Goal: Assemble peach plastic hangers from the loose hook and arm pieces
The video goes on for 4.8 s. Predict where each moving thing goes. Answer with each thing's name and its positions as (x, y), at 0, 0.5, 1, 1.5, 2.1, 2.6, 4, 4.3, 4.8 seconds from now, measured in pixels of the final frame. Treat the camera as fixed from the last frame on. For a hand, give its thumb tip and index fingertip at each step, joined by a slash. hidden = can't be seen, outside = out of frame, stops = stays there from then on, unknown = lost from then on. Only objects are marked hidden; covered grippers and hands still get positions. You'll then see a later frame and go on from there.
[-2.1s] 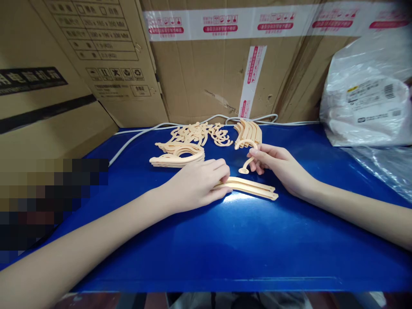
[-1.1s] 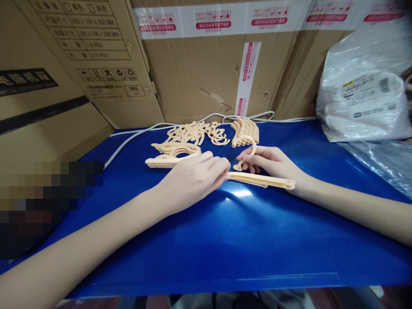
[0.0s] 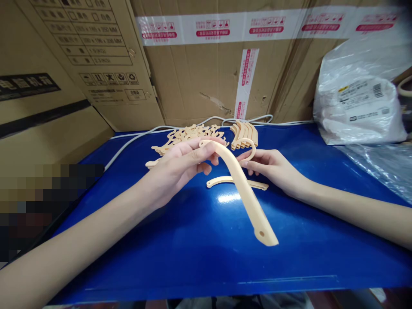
peach plastic hanger hook: (250, 153) (246, 161) (245, 158) (245, 157) (245, 158) (245, 158) (247, 156) stops
peach plastic hanger arm: (243, 186) (223, 191) (216, 176) (220, 183) (218, 177) (219, 177) (221, 177) (223, 178) (225, 181)
left hand: (216, 146)/(224, 149) (218, 147)/(225, 157) (227, 165)/(217, 185) (223, 193)/(213, 186) (220, 186)/(212, 181) (224, 188)/(212, 183) (223, 183)/(215, 182) (224, 184)/(217, 184) (225, 187)/(221, 185)
right hand: (239, 163)/(235, 164) (240, 166)/(232, 166) (238, 168)/(235, 167) (238, 168)/(236, 167) (237, 169)/(236, 168) (237, 169)/(236, 169) (240, 168)/(239, 165) (242, 167)/(245, 160) (243, 164)/(241, 152)

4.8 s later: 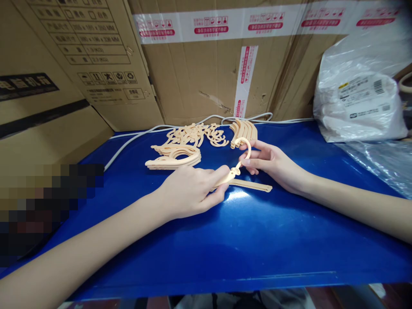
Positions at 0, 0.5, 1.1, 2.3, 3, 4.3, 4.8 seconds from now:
peach plastic hanger hook: (247, 153) (245, 154) (246, 154) (245, 158) (246, 160) (230, 144) (233, 146)
peach plastic hanger arm: (224, 179) (224, 179) (229, 181) (227, 183) (207, 180) (198, 165) (202, 166)
peach plastic hanger arm: (242, 183) (242, 183) (242, 183) (242, 183) (242, 183) (236, 179) (242, 174)
left hand: (224, 185)/(220, 183) (225, 187)/(221, 183) (230, 190)/(226, 181) (229, 190)/(228, 179) (229, 195)/(228, 180) (219, 164)/(214, 161) (226, 164)/(222, 167)
right hand: (242, 162)/(240, 150) (243, 164)/(238, 145) (242, 164)/(239, 145) (242, 170)/(243, 156) (243, 173)/(245, 161) (237, 181)/(232, 182) (239, 178)/(238, 178)

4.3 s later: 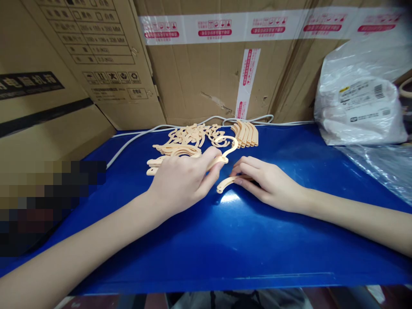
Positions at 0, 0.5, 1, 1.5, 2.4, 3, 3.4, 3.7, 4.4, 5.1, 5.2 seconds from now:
peach plastic hanger hook: (232, 145) (234, 147) (239, 147) (241, 147) (235, 156) (236, 151) (235, 155) (236, 160) (237, 157) (238, 154) (235, 153)
peach plastic hanger arm: (200, 165) (204, 166) (212, 185) (212, 187) (206, 197) (206, 192) (205, 193) (204, 195) (212, 189) (207, 186) (207, 186)
left hand: (220, 164)/(215, 161) (227, 165)/(224, 168) (237, 175)/(225, 180) (238, 176)/(233, 176) (241, 185)/(232, 184) (234, 180)/(233, 182) (234, 180)/(236, 181) (234, 184)/(235, 182) (234, 184)/(230, 185) (230, 179)/(232, 177) (227, 175)/(232, 174)
right hand: (237, 181)/(233, 182) (240, 178)/(239, 178) (237, 185)/(238, 188) (237, 186)/(236, 188) (237, 187)/(233, 184) (237, 190)/(231, 185) (237, 188)/(233, 185) (237, 187)/(234, 183) (236, 190)/(234, 185) (236, 188)/(230, 185) (236, 186)/(232, 185)

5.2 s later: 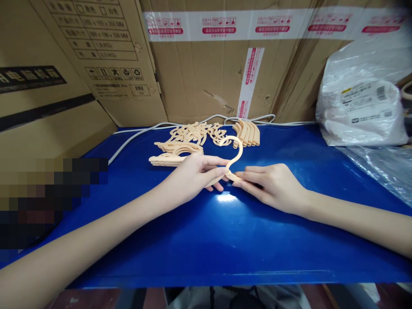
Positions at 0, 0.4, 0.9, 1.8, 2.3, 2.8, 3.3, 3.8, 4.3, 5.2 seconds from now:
peach plastic hanger hook: (238, 150) (238, 151) (232, 149) (237, 153) (231, 164) (230, 166) (229, 169) (232, 170) stops
peach plastic hanger arm: (209, 183) (209, 182) (199, 175) (196, 174) (201, 181) (204, 184) (217, 195) (228, 195) (234, 193) (229, 191)
peach plastic hanger arm: (238, 179) (238, 179) (246, 172) (253, 156) (239, 163) (238, 165) stops
left hand: (229, 172)/(235, 171) (227, 172)/(235, 172) (227, 171)/(229, 166) (226, 175)/(228, 168) (231, 189)/(222, 188) (231, 192)/(225, 189) (234, 202)/(231, 190) (233, 202)/(238, 189) (233, 196)/(230, 192) (228, 179)/(222, 180)
right hand: (239, 183)/(234, 183) (237, 182)/(235, 186) (237, 176)/(241, 179) (245, 174)/(240, 172) (239, 177)/(236, 179) (237, 177)/(237, 180) (240, 177)/(233, 176) (247, 169)/(238, 173) (240, 184)/(235, 183) (243, 195)/(245, 198)

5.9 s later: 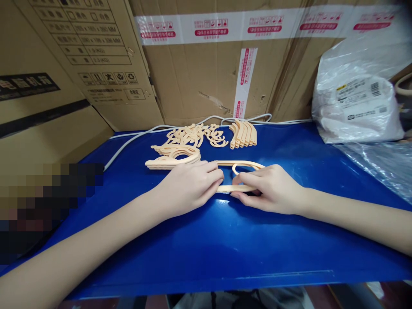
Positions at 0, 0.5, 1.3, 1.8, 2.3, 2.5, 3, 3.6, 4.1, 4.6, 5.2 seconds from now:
peach plastic hanger hook: (236, 168) (241, 165) (239, 164) (241, 160) stops
peach plastic hanger arm: (230, 189) (234, 182) (234, 183) (236, 179) (236, 180) (238, 181) (234, 183) stops
peach plastic hanger arm: (239, 162) (248, 160) (244, 160) (246, 155) (247, 155) (248, 154) (244, 156) stops
small peach plastic clip: hidden hidden hidden hidden hidden hidden hidden hidden hidden (176, 136) (178, 110)
left hand: (222, 182)/(219, 183) (221, 179)/(221, 178) (221, 180)/(217, 183) (222, 182)/(218, 184) (220, 172)/(217, 175) (217, 171)/(214, 173) (205, 149)/(202, 151) (195, 132)/(184, 131) (191, 138)/(182, 134) (184, 138)/(178, 137) (181, 112)/(175, 105)
right hand: (237, 194)/(237, 190) (238, 186)/(240, 184) (236, 187)/(237, 186) (239, 185)/(239, 184) (241, 185)/(240, 184) (237, 186)/(238, 183) stops

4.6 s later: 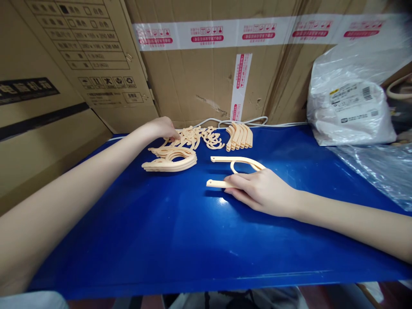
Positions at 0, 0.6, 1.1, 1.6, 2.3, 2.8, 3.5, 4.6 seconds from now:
peach plastic hanger arm: (239, 160) (239, 160) (241, 162) (238, 161) (240, 151) (240, 151) (238, 158) (236, 157)
small peach plastic clip: (173, 138) (175, 113) (227, 160) (214, 178) (213, 176) (208, 180) (209, 186) (204, 187)
left hand: (181, 140)/(175, 140) (177, 116)/(171, 108) (208, 175)/(213, 175) (206, 179)/(201, 184) (215, 177)/(206, 189) (216, 185)/(203, 189) (216, 188)/(197, 187) (212, 191)/(198, 195)
right hand: (229, 191)/(229, 189) (228, 190)/(229, 188) (228, 189)/(233, 190) (226, 189)/(230, 191) (233, 186)/(225, 179) (232, 187)/(225, 180) (232, 191)/(223, 186) (232, 192)/(222, 187)

